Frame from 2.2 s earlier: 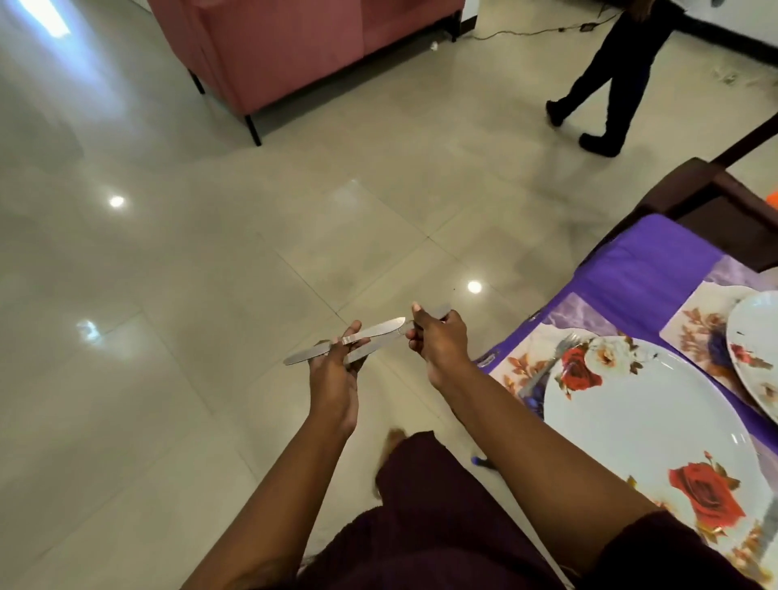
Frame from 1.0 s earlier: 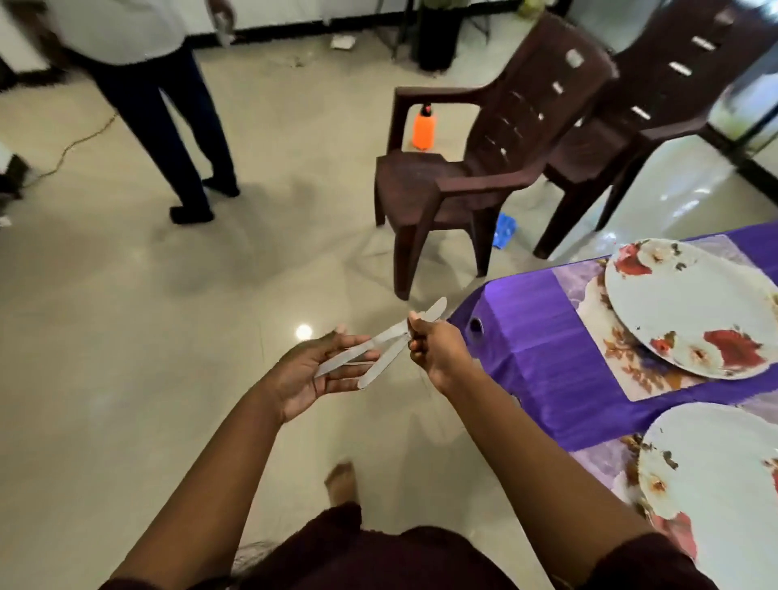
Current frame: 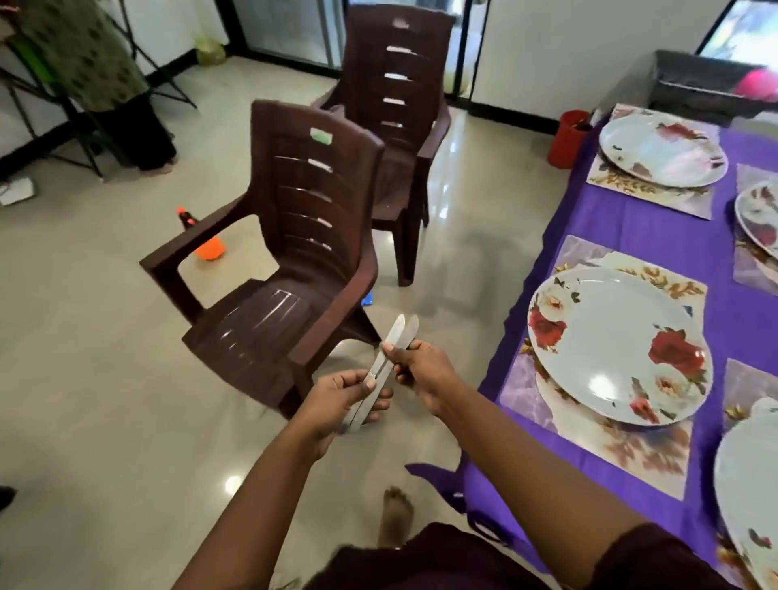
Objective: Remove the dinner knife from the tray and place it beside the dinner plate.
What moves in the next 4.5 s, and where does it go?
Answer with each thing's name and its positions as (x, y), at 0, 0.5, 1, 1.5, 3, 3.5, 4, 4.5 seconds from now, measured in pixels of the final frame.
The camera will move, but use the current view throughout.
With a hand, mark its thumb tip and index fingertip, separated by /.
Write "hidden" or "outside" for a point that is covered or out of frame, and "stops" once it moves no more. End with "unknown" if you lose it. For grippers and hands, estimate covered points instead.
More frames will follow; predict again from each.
silver dinner knife: (385, 371) (493, 299) (572, 356) (583, 431) (570, 386) hidden hidden hidden
silver dinner knife: (374, 369) (484, 290) (536, 308) (569, 316) (581, 311) (598, 234) (620, 185) (645, 187)
left hand: (373, 384)/(384, 381) (477, 299)/(486, 303) (533, 306)/(538, 316) (564, 315)/(567, 326) (579, 308)/(583, 320) (561, 215)/(565, 214) (576, 167)/(579, 168) (608, 172)/(619, 173)
right hand: (381, 349)/(385, 354) (509, 295)/(504, 298) (593, 372)/(613, 384) (606, 458)/(638, 464) (631, 304)/(640, 313) (629, 224)/(639, 224) (649, 186)/(655, 188) (672, 191)/(695, 193)

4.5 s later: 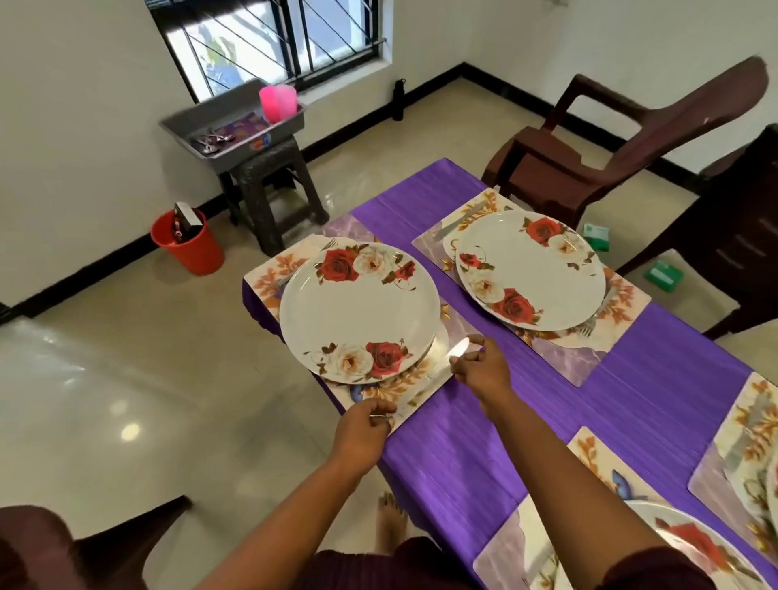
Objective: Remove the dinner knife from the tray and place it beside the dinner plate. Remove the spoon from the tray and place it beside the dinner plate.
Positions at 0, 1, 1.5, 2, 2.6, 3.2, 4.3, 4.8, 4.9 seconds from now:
silver dinner knife: (425, 381) (428, 379) (430, 370) (442, 350) stops
silver spoon: hidden hidden hidden hidden hidden (114, 66) (191, 93) (200, 111) (198, 106)
silver spoon: hidden hidden hidden hidden hidden hidden (203, 116) (215, 129) (209, 128)
silver spoon: hidden hidden hidden hidden hidden hidden (198, 127) (211, 139) (210, 136)
silver spoon: hidden hidden hidden hidden hidden hidden (194, 127) (207, 140) (207, 136)
left hand: (388, 420)/(397, 408) (418, 424)/(409, 395) (401, 418)/(408, 379) (388, 423)/(409, 375) (225, 257)/(216, 209) (138, 158)/(127, 127) (206, 132)/(204, 136) (216, 144)/(210, 143) (215, 142)/(212, 137)
right hand: (453, 365)/(465, 343) (418, 374)/(459, 337) (416, 371)/(458, 336) (433, 342)/(473, 320) (268, 222)/(276, 194) (168, 146)/(173, 126) (210, 124)/(220, 121) (217, 141)/(223, 142) (217, 139)/(218, 136)

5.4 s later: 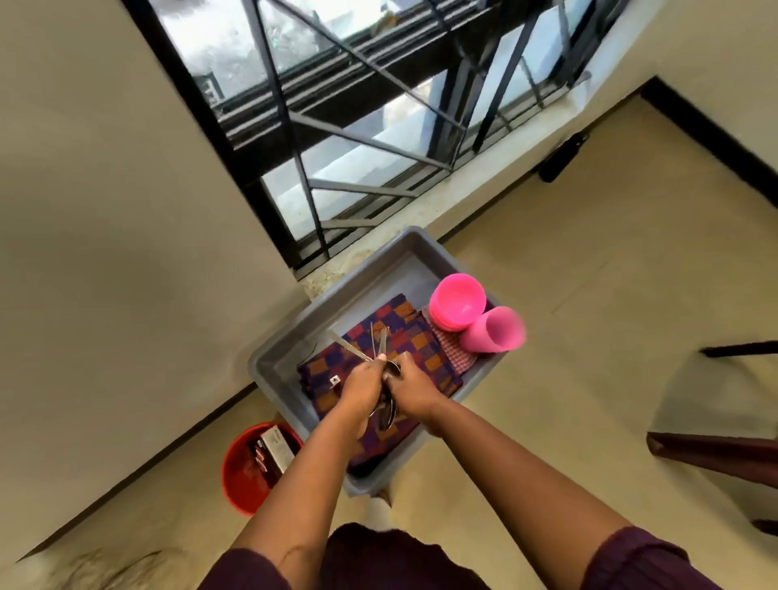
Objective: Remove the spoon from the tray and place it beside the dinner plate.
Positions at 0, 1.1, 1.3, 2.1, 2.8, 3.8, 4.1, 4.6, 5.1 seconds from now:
silver spoon: (382, 369) outside outside outside outside outside outside stops
silver spoon: (382, 369) outside outside outside outside outside outside outside outside
silver spoon: (379, 369) outside outside outside outside outside outside outside outside
silver spoon: (374, 369) outside outside outside outside outside outside outside outside
left hand: (383, 355)/(395, 372) outside outside outside outside outside outside outside outside
right hand: (388, 371)/(390, 371) outside outside outside outside outside outside outside outside

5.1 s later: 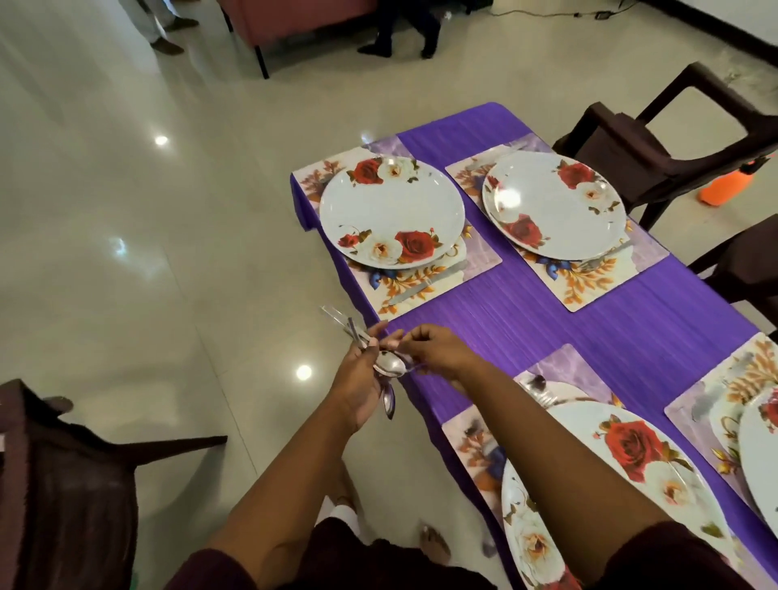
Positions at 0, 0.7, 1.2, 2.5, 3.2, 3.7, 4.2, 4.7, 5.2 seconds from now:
silver spoon: (371, 349) (320, 201) (335, 150) (344, 165) (359, 158) stops
silver spoon: (367, 355) (242, 211) (274, 132) (309, 153) (279, 125) (278, 82) (301, 62) (380, 27) (463, 6)
silver spoon: (373, 369) (254, 231) (277, 145) (306, 163) (280, 135) (266, 108) (290, 58) (359, 16) (446, 27)
left hand: (379, 342)/(391, 325) (264, 199)/(274, 202) (297, 149)/(296, 154) (312, 163)/(310, 169) (287, 131)/(291, 146) (287, 76)/(295, 94) (296, 60)/(293, 73) (372, 17)/(363, 26) (460, 16)/(450, 33)
right hand: (397, 345)/(404, 345) (351, 188)/(355, 185) (366, 134)/(360, 133) (362, 144)/(365, 141) (369, 110)/(371, 118) (277, 65)/(276, 75) (322, 50)/(318, 46) (405, 27)/(400, 22) outside

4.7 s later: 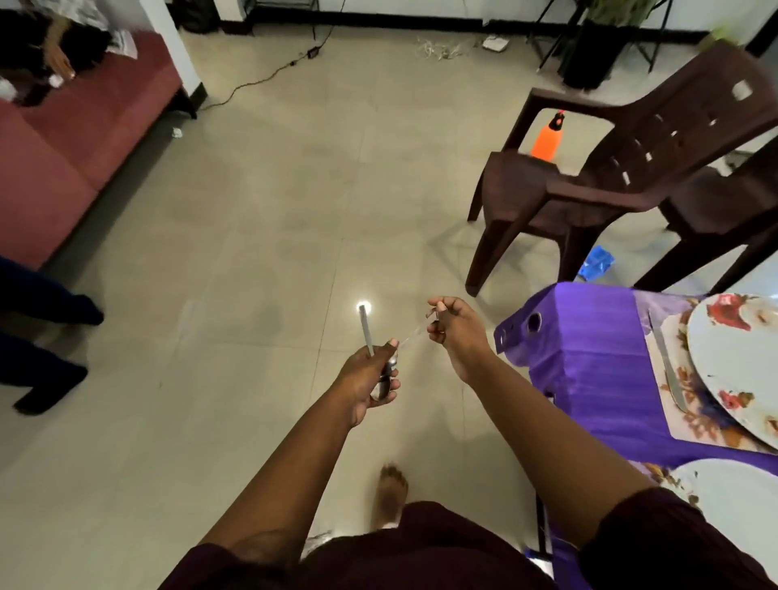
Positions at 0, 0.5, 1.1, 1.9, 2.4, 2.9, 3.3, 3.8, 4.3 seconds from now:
silver spoon: (413, 335) (472, 221) (590, 205) (733, 186) outside outside outside outside outside
silver spoon: (371, 347) (446, 248) (559, 220) (706, 184) outside outside outside outside outside
left hand: (398, 336)/(393, 356) (454, 226)/(457, 252) (530, 186)/(542, 181) (726, 193)/(740, 190) outside outside outside outside outside
right hand: (442, 306)/(429, 303) (488, 198)/(483, 195) (505, 170)/(505, 164) (699, 203)/(705, 209) outside outside outside outside outside

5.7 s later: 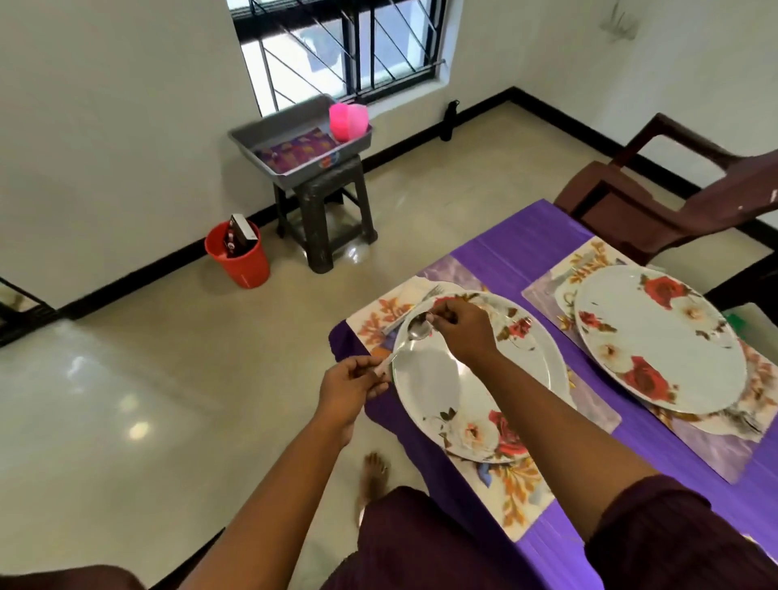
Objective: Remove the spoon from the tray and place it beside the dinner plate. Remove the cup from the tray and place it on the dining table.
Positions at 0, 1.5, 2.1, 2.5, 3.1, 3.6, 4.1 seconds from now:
silver spoon: (401, 344) (406, 291) hidden hidden hidden hidden hidden
left hand: (379, 372)/(379, 365) (380, 314)/(376, 305) (333, 268)/(330, 248) (282, 199)/(272, 174) (298, 147)/(292, 135) (343, 112)/(336, 111) (334, 104)/(327, 110)
right hand: (432, 318)/(434, 316) (433, 262)/(435, 267) (373, 226)/(375, 226) (326, 187)/(331, 185) (333, 139)/(336, 137) (379, 107)/(381, 106) (373, 89)/(377, 93)

